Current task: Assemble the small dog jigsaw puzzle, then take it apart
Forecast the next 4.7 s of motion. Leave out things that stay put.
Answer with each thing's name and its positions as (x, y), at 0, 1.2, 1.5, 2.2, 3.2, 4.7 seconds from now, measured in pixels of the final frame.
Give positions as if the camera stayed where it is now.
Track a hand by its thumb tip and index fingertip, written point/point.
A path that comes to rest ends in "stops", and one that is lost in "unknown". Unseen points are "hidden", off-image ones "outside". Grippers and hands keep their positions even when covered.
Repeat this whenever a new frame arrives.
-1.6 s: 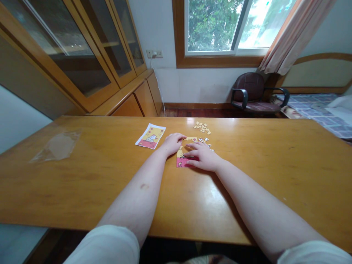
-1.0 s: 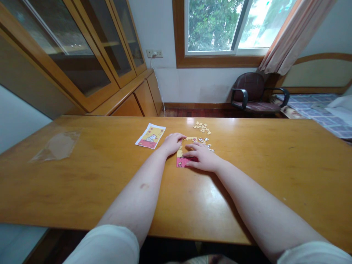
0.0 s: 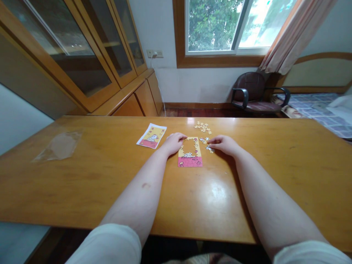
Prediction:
small white and yellow jigsaw piece: (212, 151) (211, 154) (207, 154) (195, 154) (196, 150) (191, 154)
right hand: (209, 146)/(209, 144) (212, 156)/(214, 153) (208, 157)/(209, 153) (197, 153)/(195, 154) (199, 151)/(198, 149) (194, 154)/(191, 154)

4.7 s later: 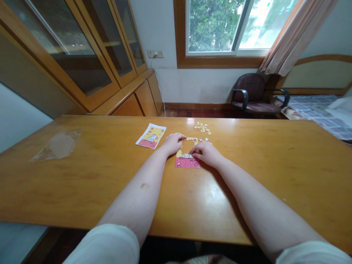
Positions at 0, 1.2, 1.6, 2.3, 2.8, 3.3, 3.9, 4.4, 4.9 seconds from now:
right hand: (193, 155)/(190, 154) (196, 166)/(195, 147) (198, 164)/(197, 151) (194, 168)/(192, 142) (209, 138)/(206, 135) (211, 140)/(208, 140) (211, 141)/(207, 141) (208, 147)/(201, 145) (208, 145)/(204, 145)

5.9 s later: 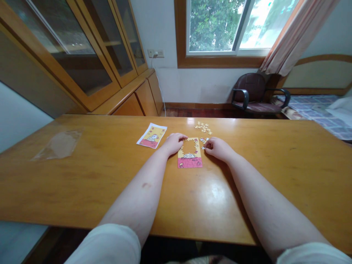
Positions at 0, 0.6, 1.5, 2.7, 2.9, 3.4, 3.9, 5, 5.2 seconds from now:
small white and black jigsaw piece: (203, 148) (193, 155) (193, 155) (189, 152) stops
right hand: (207, 150)/(206, 149) (195, 157)/(195, 157) (195, 158)/(194, 161) (190, 162)/(188, 151) (189, 164)/(188, 151) (190, 164)/(187, 153) (189, 164)/(188, 151) (191, 158)/(190, 154) (191, 156)/(190, 152)

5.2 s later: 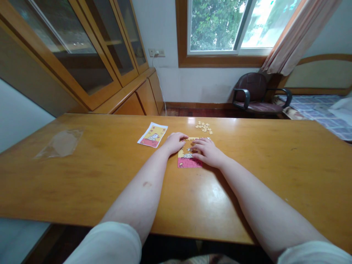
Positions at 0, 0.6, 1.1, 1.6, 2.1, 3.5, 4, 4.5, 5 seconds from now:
right hand: (192, 156)/(190, 151) (193, 152)/(192, 150) (194, 149)/(194, 151) (193, 148)/(192, 151) (191, 150)/(190, 152) (217, 135)/(214, 139) (215, 138)/(211, 139) (208, 139)/(208, 138) (209, 141)/(209, 141)

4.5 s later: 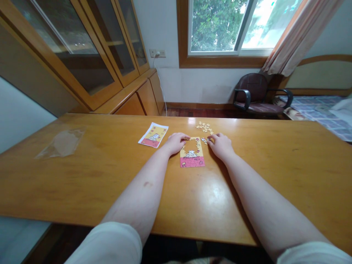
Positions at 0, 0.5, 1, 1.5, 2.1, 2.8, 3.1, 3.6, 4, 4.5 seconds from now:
small white and yellow jigsaw piece: (208, 142) (208, 142) (196, 149) (194, 151) stops
right hand: (209, 140)/(209, 139) (210, 142)/(210, 141) (197, 150)/(196, 150) (196, 151)/(195, 150) (196, 152)/(194, 151) (201, 152)/(195, 155) (206, 143)/(202, 143) (204, 142)/(203, 141) (207, 143)/(205, 144) (205, 145)/(204, 145)

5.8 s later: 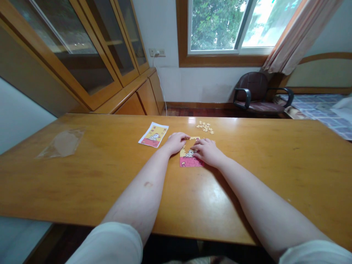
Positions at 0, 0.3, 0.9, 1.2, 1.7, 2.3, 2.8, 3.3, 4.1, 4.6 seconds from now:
right hand: (193, 154)/(191, 150) (194, 150)/(194, 151) (193, 153)/(194, 153) (192, 155)/(190, 155) (192, 155)/(192, 156) (190, 158)/(188, 155) (189, 160)/(187, 153) (191, 154)/(189, 148) (203, 142)/(204, 141) (205, 145)/(204, 145)

